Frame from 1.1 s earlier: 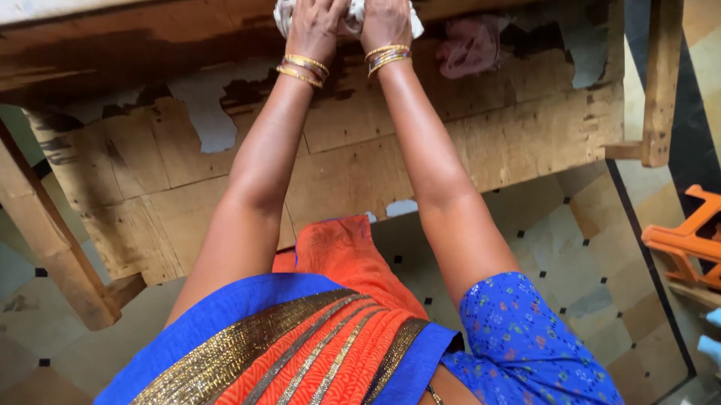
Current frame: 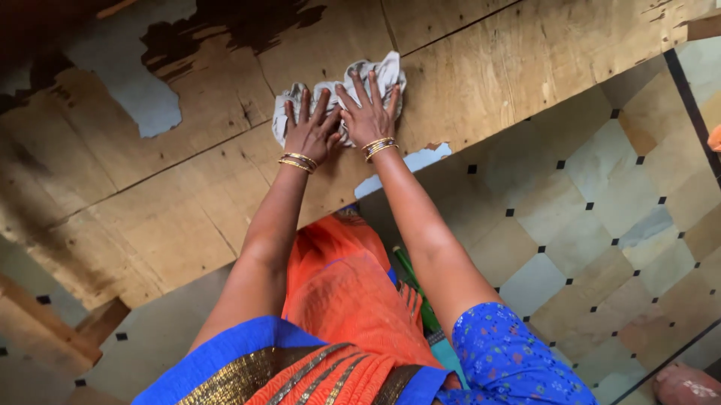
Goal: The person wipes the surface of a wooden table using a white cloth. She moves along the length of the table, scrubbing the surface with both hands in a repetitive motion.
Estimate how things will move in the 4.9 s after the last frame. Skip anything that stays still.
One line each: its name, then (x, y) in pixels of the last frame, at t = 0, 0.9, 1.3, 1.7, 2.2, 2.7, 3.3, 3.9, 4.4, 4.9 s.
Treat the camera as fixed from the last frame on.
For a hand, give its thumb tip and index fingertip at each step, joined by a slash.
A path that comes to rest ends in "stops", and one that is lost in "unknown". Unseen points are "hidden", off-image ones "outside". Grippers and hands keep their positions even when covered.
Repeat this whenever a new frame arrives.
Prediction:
white cloth: (339, 101) (325, 122) (272, 162) (240, 133) (235, 168) (186, 210) (166, 186) (288, 153) (385, 137) (400, 70)
left hand: (340, 137)/(340, 106) (331, 144)/(327, 114) (281, 178)/(271, 154) (252, 146)/(235, 120) (248, 181)/(232, 157) (206, 217)/(179, 201) (184, 188)/(154, 172) (301, 164)/(285, 141) (390, 151)/(387, 124) (407, 83)/(405, 50)
right hand: (345, 113)/(340, 85) (331, 119)/(325, 94) (276, 162)/(267, 138) (244, 127)/(232, 104) (240, 167)/(223, 143) (190, 209)/(168, 189) (169, 182)/(144, 162) (296, 155)/(282, 132) (392, 139)/(392, 113) (411, 57)/(418, 35)

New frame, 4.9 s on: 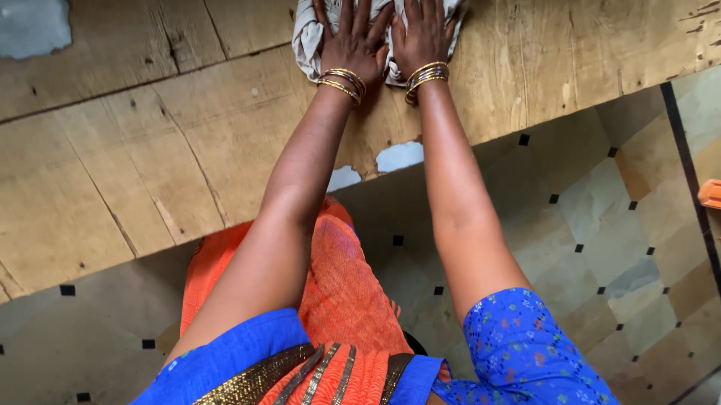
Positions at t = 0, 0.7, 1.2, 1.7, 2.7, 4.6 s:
white cloth: (381, 32) (428, 67) (468, 56) (476, 15) (373, 94) (303, 1)
left hand: (388, 48)/(389, 1) (426, 90)/(435, 50) (467, 79)/(481, 40) (479, 28)/outside (373, 119)/(378, 82) (300, 8)/outside
right hand: (396, 19)/outside (436, 66)/(449, 31) (478, 55)/(496, 24) (494, 5)/outside (381, 95)/(387, 59) unknown

